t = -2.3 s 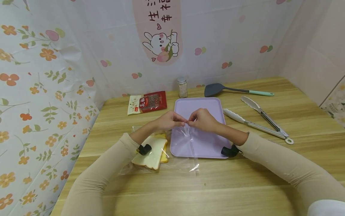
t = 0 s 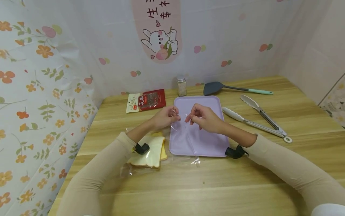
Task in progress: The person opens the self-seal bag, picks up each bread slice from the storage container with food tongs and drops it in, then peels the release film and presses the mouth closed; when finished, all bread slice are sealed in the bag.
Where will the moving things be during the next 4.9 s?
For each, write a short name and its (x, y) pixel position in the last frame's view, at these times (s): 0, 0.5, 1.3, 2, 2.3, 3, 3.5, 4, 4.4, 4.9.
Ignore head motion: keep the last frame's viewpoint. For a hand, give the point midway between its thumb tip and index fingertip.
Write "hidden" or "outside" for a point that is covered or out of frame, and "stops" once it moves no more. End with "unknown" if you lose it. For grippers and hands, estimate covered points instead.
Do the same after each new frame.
thin clear release film strip: (190, 143) (189, 143) (190, 145) (197, 145) (208, 153) (249, 179) (247, 138) (232, 131) hidden hidden
left hand: (181, 117) (178, 121) (173, 121) stops
right hand: (194, 117) (191, 119) (192, 127) (213, 146) (234, 155) (285, 175) (260, 117) (241, 116) (233, 113) (208, 137)

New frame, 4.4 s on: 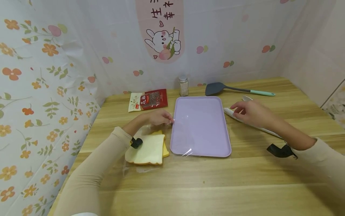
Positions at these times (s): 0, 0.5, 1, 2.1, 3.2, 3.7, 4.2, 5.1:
clear self-seal bag with bread slices: (157, 145) (157, 145) (157, 145) (157, 143) (180, 110) (180, 111) (172, 109) (190, 114)
left hand: (173, 123) (172, 122) (173, 122) (170, 117) (154, 82) (164, 82) (161, 79) (160, 81)
right hand: (234, 114) (210, 137) (195, 162) (194, 152) (220, 85) (215, 85) (215, 93) (226, 83)

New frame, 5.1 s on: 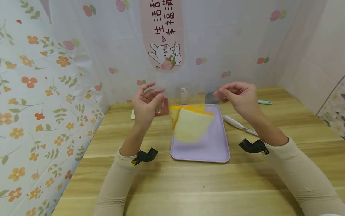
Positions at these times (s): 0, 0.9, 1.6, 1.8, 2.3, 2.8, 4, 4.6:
clear self-seal bag with bread slices: (189, 118) (197, 119) (201, 122) (200, 120) (203, 123) (202, 121) (197, 118) (193, 116)
left hand: (162, 89) (166, 95) (169, 96) (169, 97) (166, 103) (166, 102) (170, 99) (166, 92)
right hand: (222, 90) (226, 87) (232, 87) (234, 88) (240, 92) (239, 91) (228, 91) (227, 93)

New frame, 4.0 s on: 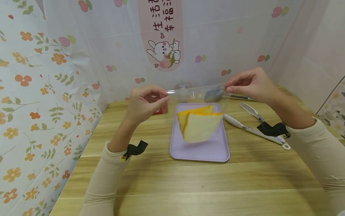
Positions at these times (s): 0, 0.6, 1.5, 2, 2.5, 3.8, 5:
clear self-seal bag with bread slices: (197, 118) (193, 115) (181, 121) (185, 122) (178, 123) (176, 116) (167, 119)
left hand: (169, 97) (164, 90) (171, 82) (178, 89) (165, 87) (158, 102) (147, 111)
right hand: (229, 89) (228, 92) (189, 99) (187, 101) (202, 103) (202, 92) (186, 107)

